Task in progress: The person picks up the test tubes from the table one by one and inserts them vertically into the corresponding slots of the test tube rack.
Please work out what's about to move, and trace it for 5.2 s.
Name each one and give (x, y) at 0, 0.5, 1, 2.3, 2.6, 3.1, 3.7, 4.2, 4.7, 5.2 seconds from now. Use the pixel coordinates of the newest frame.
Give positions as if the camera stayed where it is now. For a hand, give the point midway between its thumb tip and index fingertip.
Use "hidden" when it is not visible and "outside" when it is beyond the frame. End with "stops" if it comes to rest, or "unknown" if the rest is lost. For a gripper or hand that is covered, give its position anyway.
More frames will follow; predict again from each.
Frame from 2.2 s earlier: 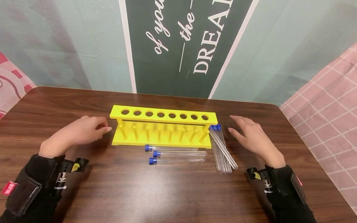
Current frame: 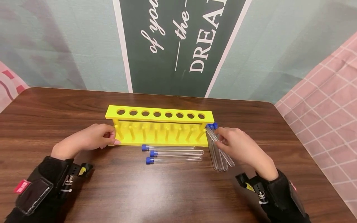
clear test tube with blue cap: (174, 160) (174, 160) (174, 160) (174, 160) (174, 160) (174, 160) (174, 160) (174, 160) (174, 160) (161, 162)
right hand: (219, 142) (204, 148) (189, 150) (172, 160) stops

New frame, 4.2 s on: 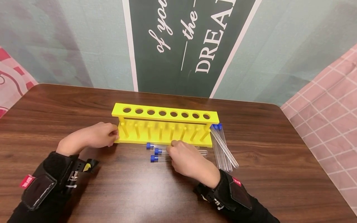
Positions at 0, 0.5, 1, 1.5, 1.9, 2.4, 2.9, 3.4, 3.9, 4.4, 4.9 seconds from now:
clear test tube with blue cap: (170, 159) (170, 159) (170, 160) (170, 160) (172, 157) (176, 155) (177, 153) (178, 153) (181, 148) (180, 145) (177, 143)
right hand: (175, 158) (175, 158) (176, 159) (176, 159) (178, 158) (181, 156) (180, 155) (180, 155) (180, 149) (180, 143) (177, 139)

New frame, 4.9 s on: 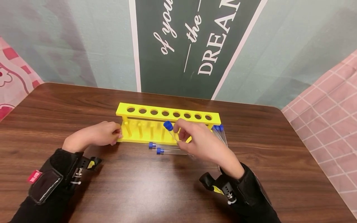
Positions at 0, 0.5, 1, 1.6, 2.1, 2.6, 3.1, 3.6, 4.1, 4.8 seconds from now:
clear test tube with blue cap: (180, 143) (176, 138) (175, 135) (171, 133) (170, 131) (167, 129) (157, 128) (148, 125) (147, 121) (143, 111)
right hand: (180, 139) (177, 135) (177, 133) (173, 132) (172, 129) (169, 126) (158, 123) (148, 119) (147, 115) (143, 105)

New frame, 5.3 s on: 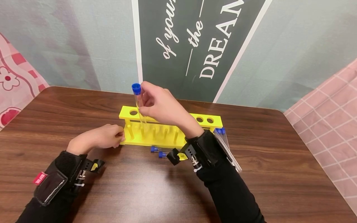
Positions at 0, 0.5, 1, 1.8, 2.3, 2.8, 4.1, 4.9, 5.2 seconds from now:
clear test tube with blue cap: (141, 111) (135, 104) (130, 95) (130, 91) (131, 98) (132, 105) (134, 111) stops
right hand: (142, 104) (136, 98) (131, 90) (130, 85) (130, 91) (131, 98) (135, 106) (143, 111) (146, 117)

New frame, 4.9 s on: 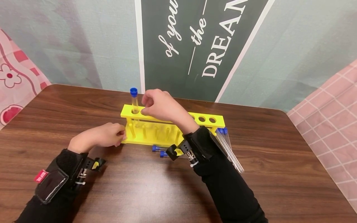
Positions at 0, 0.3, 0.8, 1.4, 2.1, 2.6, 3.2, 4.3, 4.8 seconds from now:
clear test tube with blue cap: (183, 157) (183, 157) (183, 157) (183, 157) (183, 157) (183, 157) (170, 155) (186, 159) (187, 159)
right hand: (145, 109) (148, 115) (157, 131) (170, 144) (175, 154) (176, 158) (174, 155) stops

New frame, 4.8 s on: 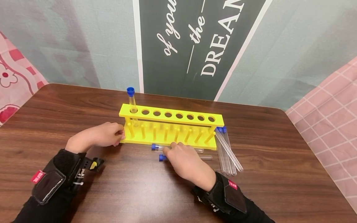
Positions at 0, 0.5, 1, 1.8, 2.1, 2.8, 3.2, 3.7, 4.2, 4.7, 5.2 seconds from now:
clear test tube with blue cap: (186, 158) (186, 158) (186, 157) (178, 150) (179, 149) (179, 147) (178, 145) (177, 140) (176, 141) (176, 138) (174, 138)
right hand: (172, 157) (172, 157) (172, 157) (174, 150) (174, 147) (176, 138) (177, 137) (177, 133) (176, 131) stops

